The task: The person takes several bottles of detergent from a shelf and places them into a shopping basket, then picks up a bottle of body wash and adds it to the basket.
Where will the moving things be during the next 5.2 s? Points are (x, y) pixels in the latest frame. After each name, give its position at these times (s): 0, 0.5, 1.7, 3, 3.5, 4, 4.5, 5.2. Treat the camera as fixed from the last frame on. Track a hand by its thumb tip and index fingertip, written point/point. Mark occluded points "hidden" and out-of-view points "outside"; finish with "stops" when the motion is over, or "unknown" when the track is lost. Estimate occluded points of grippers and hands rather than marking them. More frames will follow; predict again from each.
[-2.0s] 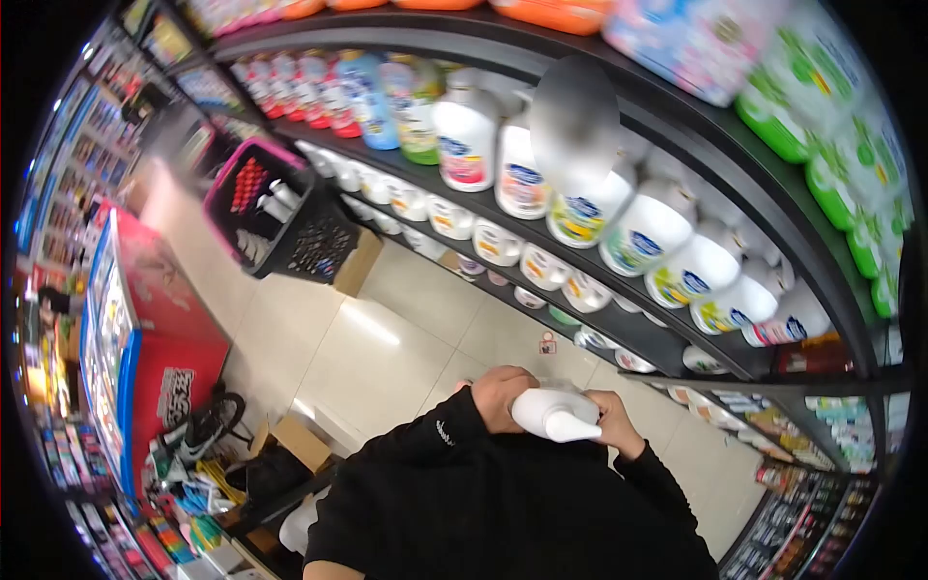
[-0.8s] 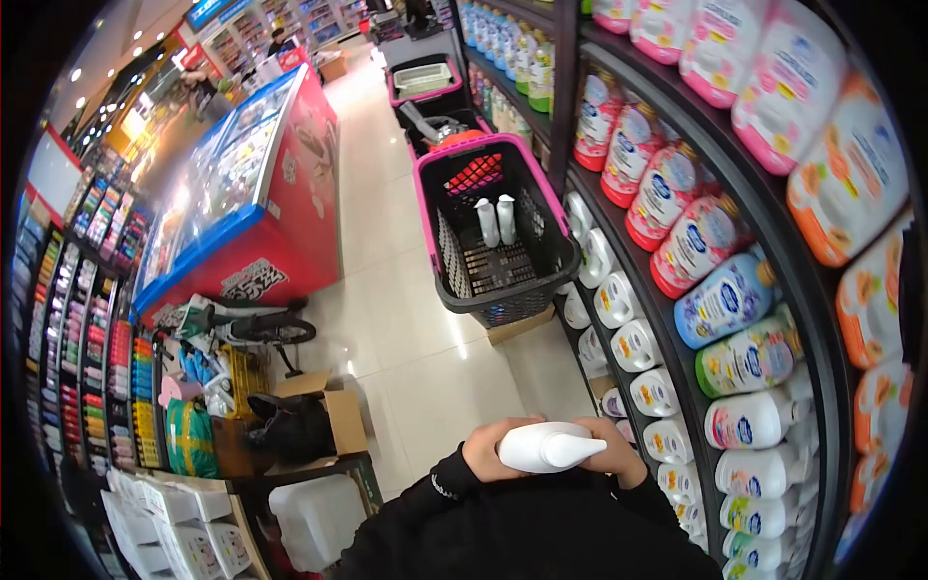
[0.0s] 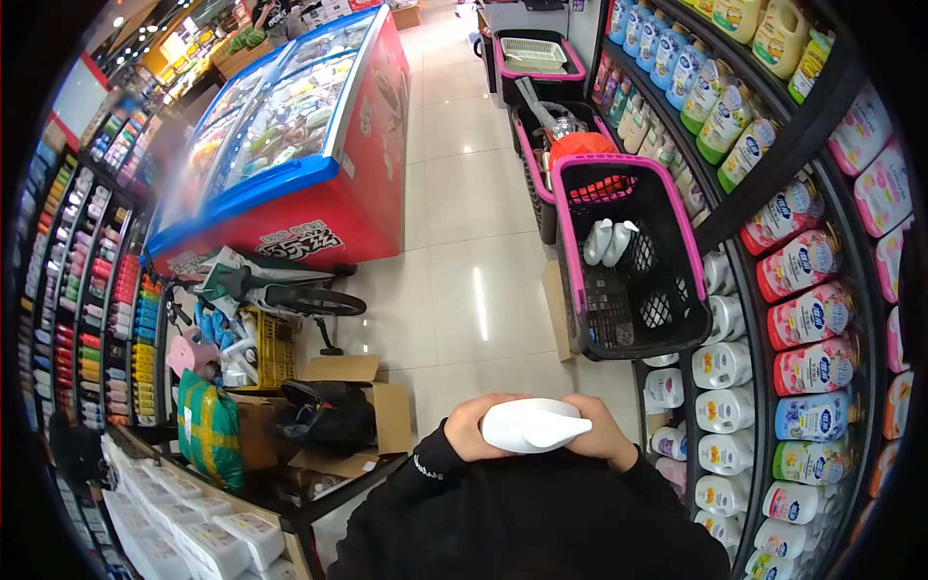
white pump bottle: (532, 425) (500, 325) (593, 138) (595, 238) (586, 244) (584, 242) (581, 247) (584, 240)
left hand: (522, 449)/(524, 400) (496, 349)/(496, 307) (577, 150)/(603, 146) (592, 240)/(594, 242) (583, 247)/(585, 248) (587, 239)/(586, 239) (573, 243)/(571, 239) (561, 262)/(563, 262)
right hand: (553, 433)/(555, 417) (524, 342)/(527, 330) (586, 166)/(600, 171) (584, 251)/(593, 253) (580, 253)/(587, 255) (574, 252)/(584, 252) (572, 258)/(581, 257) (569, 265)/(573, 266)

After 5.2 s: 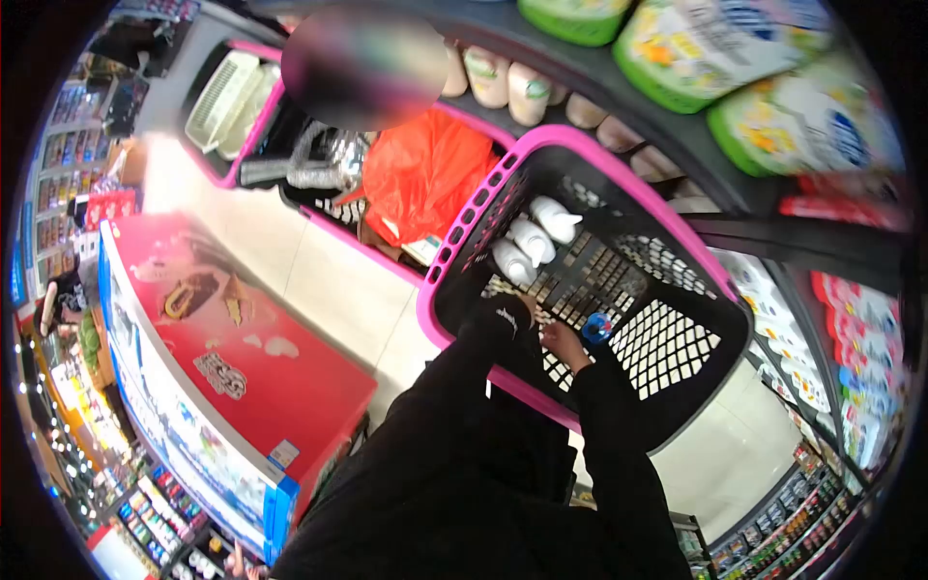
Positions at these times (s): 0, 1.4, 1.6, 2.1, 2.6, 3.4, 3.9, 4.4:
left hand: (523, 322)/(522, 312) (469, 452)/(483, 437) (506, 488)/(520, 476) (569, 551)/(580, 544) (628, 545)/(635, 539) (722, 499)/(723, 491) (748, 498)/(748, 491) (766, 487)/(767, 482)
right hand: (541, 343)/(544, 333) (466, 491)/(482, 479) (497, 525)/(514, 513) (539, 578)/(554, 571) (598, 574)/(606, 567) (703, 541)/(709, 532) (736, 536)/(740, 530) (756, 524)/(760, 518)

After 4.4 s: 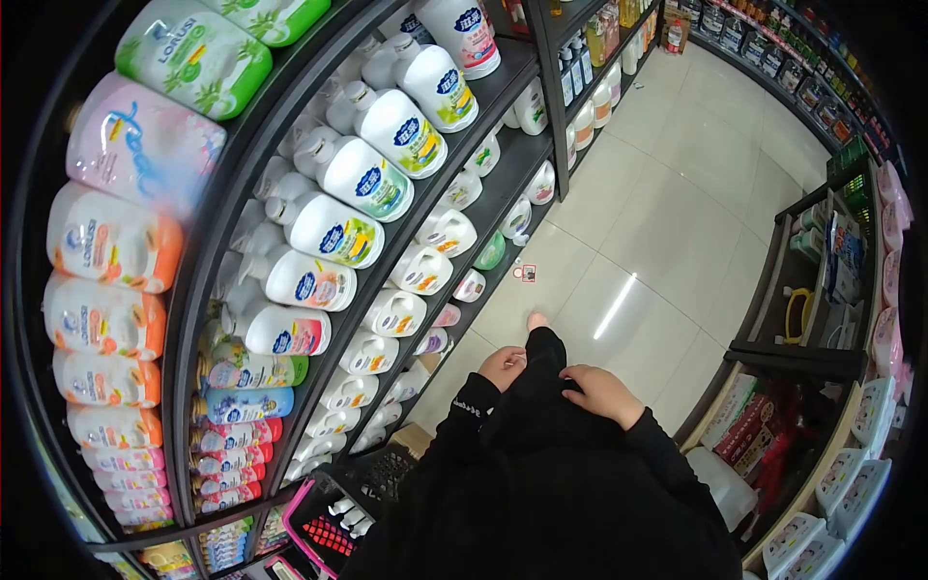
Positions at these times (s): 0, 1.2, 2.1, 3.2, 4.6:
white pump bottle: hidden hidden hidden (495, 189) (509, 407)
left hand: (521, 362)/(523, 352) (482, 228)/(460, 217) (491, 225)/(469, 228) (514, 230)/(494, 228) (520, 421)/(486, 405)
right hand: (568, 393)/(565, 376) (496, 199)/(486, 180) (468, 184)/(462, 177) (512, 188)/(500, 176) (520, 401)/(510, 386)

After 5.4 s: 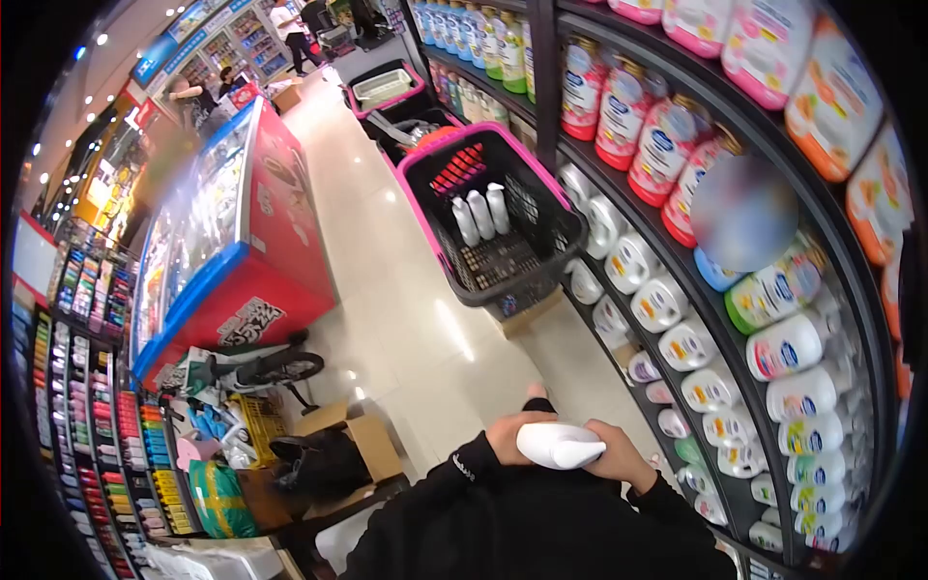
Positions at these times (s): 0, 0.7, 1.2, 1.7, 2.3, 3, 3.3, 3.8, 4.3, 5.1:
white pump bottle: (557, 445) (432, 313) (347, 273) (379, 213) (409, 170) (425, 165) (443, 179) (476, 215) (502, 244) (518, 235)
left hand: (548, 455)/(556, 417) (433, 328)/(433, 295) (344, 285)/(352, 257) (374, 223)/(387, 202) (404, 179)/(423, 166) (417, 174)/(441, 169) (433, 186)/(456, 181) (469, 218)/(483, 215) (494, 238)/(503, 234) (516, 236)/(514, 232)
right hand: (574, 457)/(581, 440) (451, 317)/(449, 303) (354, 278)/(361, 267) (379, 224)/(396, 213) (405, 178)/(423, 170) (411, 164)/(431, 168) (433, 181)/(452, 183) (470, 219)/(485, 220) (498, 252)/(511, 252) (515, 241)/(527, 242)

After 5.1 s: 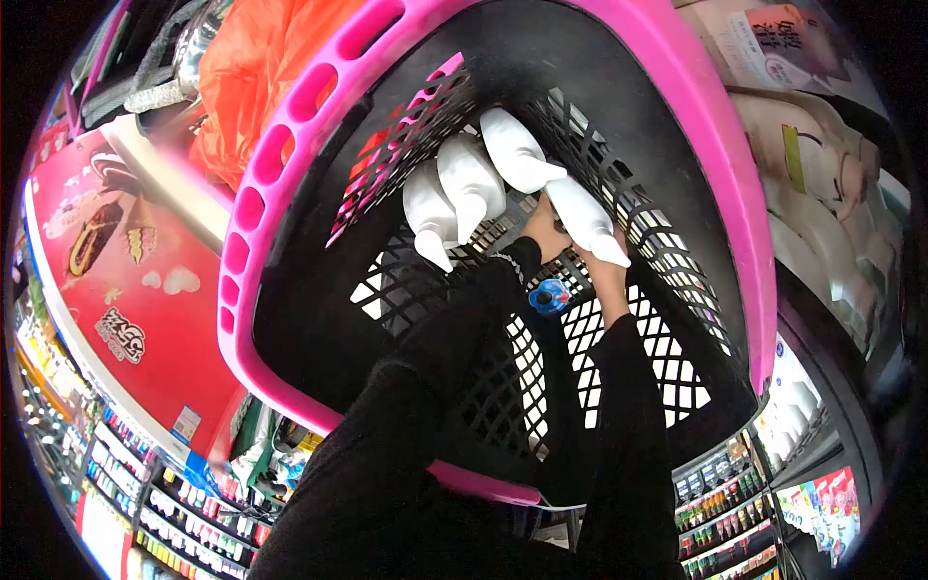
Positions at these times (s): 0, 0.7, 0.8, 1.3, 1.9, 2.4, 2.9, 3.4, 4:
left hand: (581, 232)/(563, 196) (547, 435)/(570, 404) (514, 491)/(543, 463) (426, 540)/(450, 522) (474, 558)/(496, 548) (498, 567)/(509, 559) (558, 557)/(567, 549) (615, 543)/(623, 532) (653, 533)/(658, 524)
right hand: (580, 240)/(600, 226) (547, 409)/(554, 399) (540, 469)/(552, 448) outside/(435, 565) outside outside outside/(549, 575) (602, 579)/(611, 571) (643, 559)/(649, 552)

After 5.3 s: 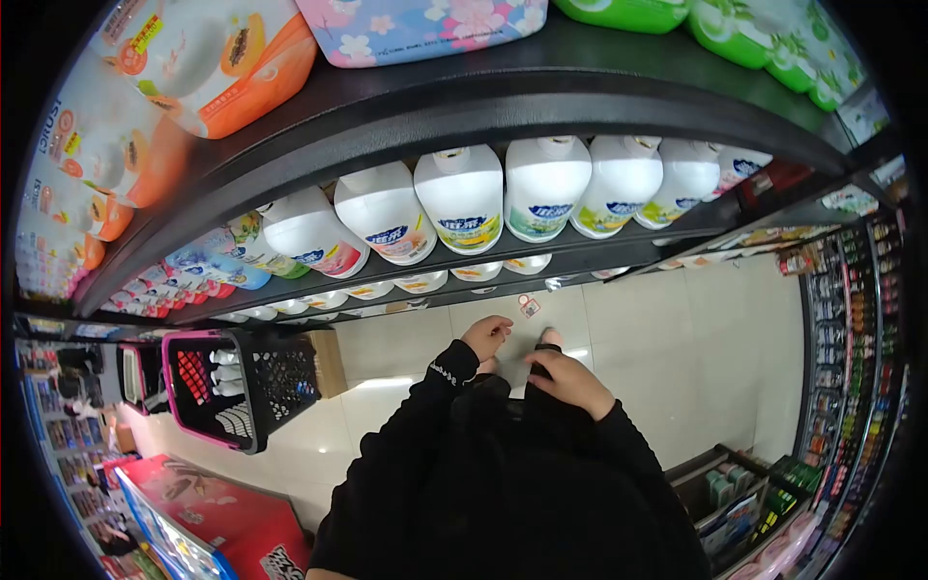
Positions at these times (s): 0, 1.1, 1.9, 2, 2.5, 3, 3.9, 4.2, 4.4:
white pump bottle: hidden hidden (559, 331) (547, 357) (534, 464) (608, 525) outside outside outside
left hand: (505, 333)/(510, 325) (519, 330)/(511, 307) (535, 366)/(509, 320) (533, 382)/(508, 326) (523, 479)/(531, 437) (593, 547)/(616, 510) outside/(481, 579) outside/(397, 577) outside
right hand: (534, 379)/(531, 362) (538, 261)/(535, 247) (583, 340)/(576, 327) (580, 369)/(571, 355) (563, 476)/(556, 451) (627, 535)/(628, 519) outside/(503, 578) outside outside

